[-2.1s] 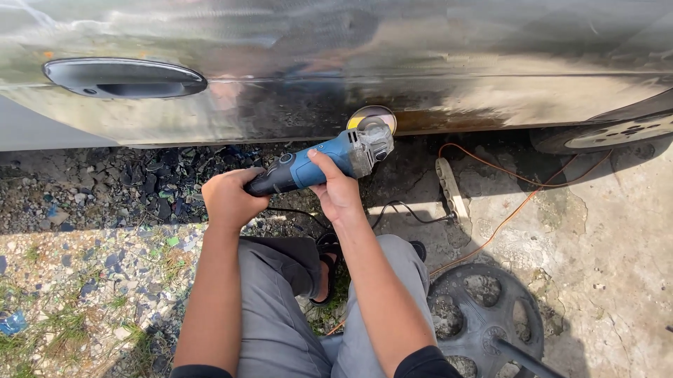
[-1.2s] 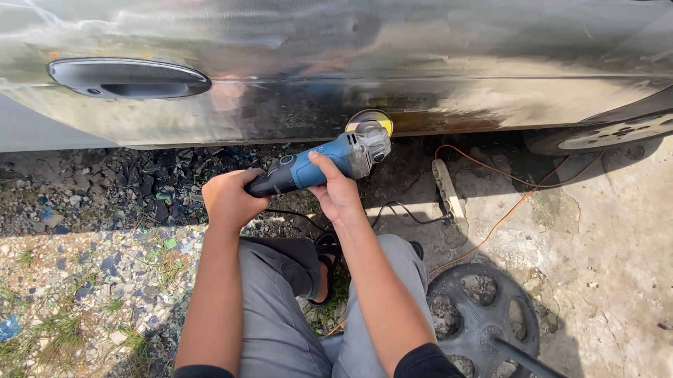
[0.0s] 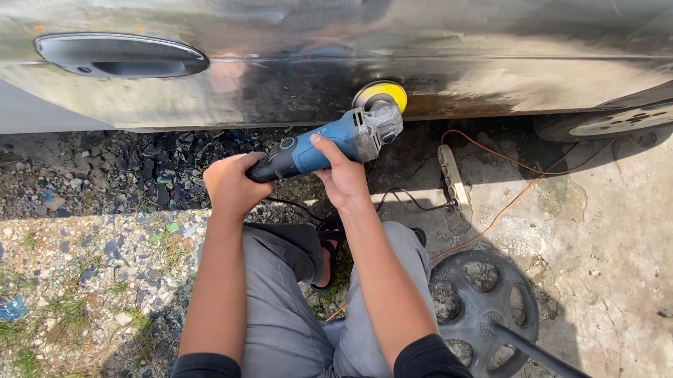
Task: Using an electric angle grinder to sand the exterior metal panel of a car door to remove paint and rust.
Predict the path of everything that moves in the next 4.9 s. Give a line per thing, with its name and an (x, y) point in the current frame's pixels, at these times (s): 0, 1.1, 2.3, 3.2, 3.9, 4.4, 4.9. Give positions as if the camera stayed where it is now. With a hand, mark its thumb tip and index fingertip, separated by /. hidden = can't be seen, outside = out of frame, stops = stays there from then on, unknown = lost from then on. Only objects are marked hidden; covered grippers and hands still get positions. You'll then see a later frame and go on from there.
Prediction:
blue angle grinder with yellow disc: (328, 144) (325, 139) (335, 148) (341, 146) (346, 140) (355, 138) (358, 136)
left hand: (269, 176)/(266, 157) (271, 175)/(262, 155) (276, 177)/(270, 157) (279, 173)/(277, 155) (287, 172)/(281, 153) (295, 169)/(290, 151) (297, 169)/(293, 151)
right hand: (314, 137)/(326, 130) (306, 138)/(319, 122) (324, 139)/(332, 136) (330, 138)/(336, 130) (334, 135)/(342, 126) (348, 133)/(353, 126) (345, 132)/(352, 119)

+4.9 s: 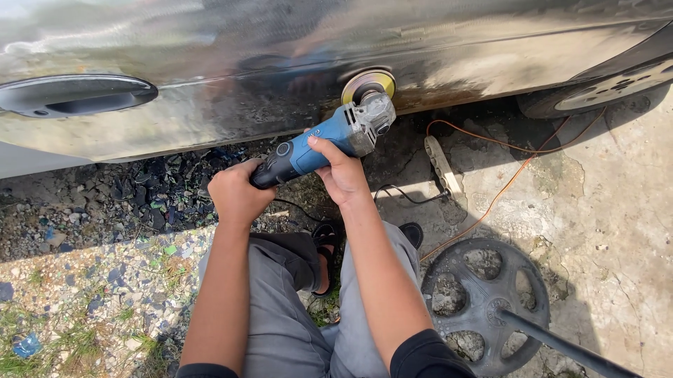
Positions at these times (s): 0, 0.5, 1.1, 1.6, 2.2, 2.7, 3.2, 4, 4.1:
blue angle grinder with yellow disc: (326, 141) (327, 141) (324, 153) (321, 150) (334, 142) (335, 141) (340, 146) stops
left hand: (271, 180)/(264, 163) (273, 181)/(265, 165) (269, 185)/(262, 170) (269, 186)/(261, 170) (282, 181)/(270, 165) stops
right hand: (310, 139)/(320, 125) (311, 139)/(322, 125) (315, 142)/(322, 140) (311, 141)/(324, 138) (317, 137)/(332, 127) (320, 136)/(335, 126) (331, 137)/(342, 137) stops

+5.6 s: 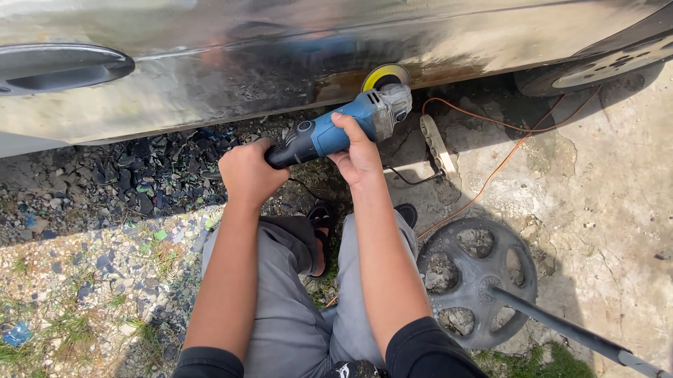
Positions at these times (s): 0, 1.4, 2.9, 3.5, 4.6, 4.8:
blue angle grinder with yellow disc: (343, 126) (344, 121) (337, 123) (333, 124) stops
left hand: (288, 165)/(276, 149) (287, 162)/(277, 145) (278, 165)/(272, 148) (275, 166)/(268, 150) (270, 171)/(262, 155) (270, 168)/(263, 151)
right hand: (334, 116)/(342, 113) (328, 108)/(348, 105) (318, 112)/(342, 108) (314, 115)/(339, 112) (310, 119)/(331, 114) (310, 119)/(331, 110)

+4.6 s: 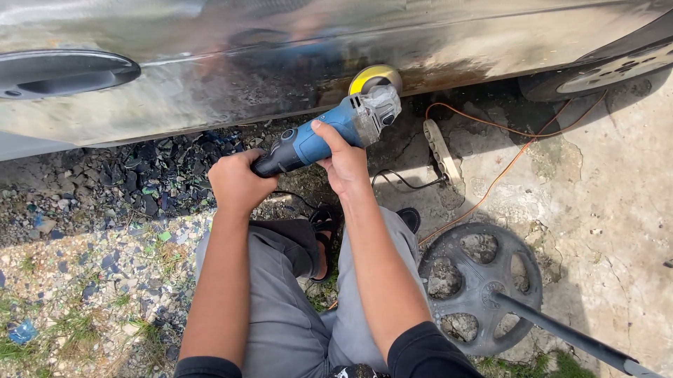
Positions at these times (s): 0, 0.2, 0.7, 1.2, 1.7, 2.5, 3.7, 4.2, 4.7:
left hand: (273, 174)/(265, 158) (273, 171)/(266, 154) (277, 172)/(268, 156) (276, 171)/(267, 154) (270, 174)/(261, 159) (257, 164)/(249, 150) (262, 168)/(252, 155) (265, 164)/(254, 151) (264, 171)/(256, 156)
right hand: (312, 122)/(334, 118) (313, 122)/(334, 114) (319, 124)/(337, 123) (312, 120)/(333, 114) (308, 125)/(327, 120) (301, 121)/(318, 119) (303, 121)/(323, 124) (299, 116)/(327, 114) (302, 124)/(325, 127)

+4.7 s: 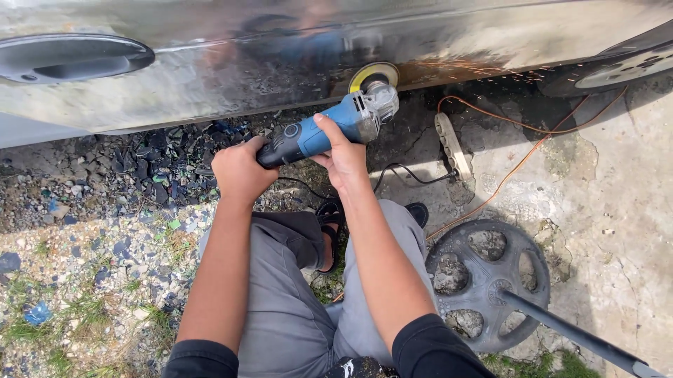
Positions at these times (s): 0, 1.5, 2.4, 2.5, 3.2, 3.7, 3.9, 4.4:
left hand: (274, 162)/(266, 147) (274, 167)/(264, 152) (274, 164)/(263, 152) (273, 165)/(262, 152) (277, 164)/(264, 149) (271, 167)/(260, 154) stops
right hand: (314, 115)/(336, 118) (313, 118)/(329, 119) (305, 113)/(329, 110) (309, 115)/(329, 114) (306, 109)/(332, 107) (308, 115)/(326, 120) (299, 113)/(327, 109) (301, 117)/(323, 119)

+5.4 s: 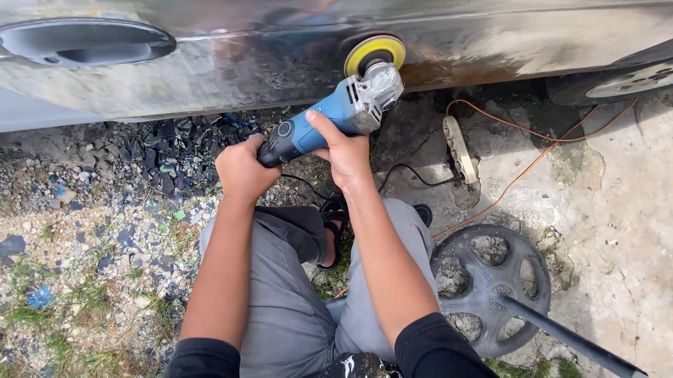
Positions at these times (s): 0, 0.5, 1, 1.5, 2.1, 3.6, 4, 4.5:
blue angle grinder with yellow disc: (331, 114) (334, 124) (341, 126) (350, 119) (341, 127) (328, 120) (329, 117) (325, 121)
left hand: (277, 161)/(266, 150) (276, 165)/(267, 153) (285, 164)/(274, 149) (291, 160)/(281, 145) (283, 164)/(274, 151) (280, 168)/(268, 154) (281, 166)/(269, 156) (279, 169)/(268, 160)
right hand: (306, 107)/(334, 107) (314, 114)/(334, 118) (326, 114)/(339, 122) (334, 110)/(350, 118) (328, 117)/(341, 120) (305, 117)/(333, 108) (301, 116)/(334, 106) (297, 119)/(333, 110)

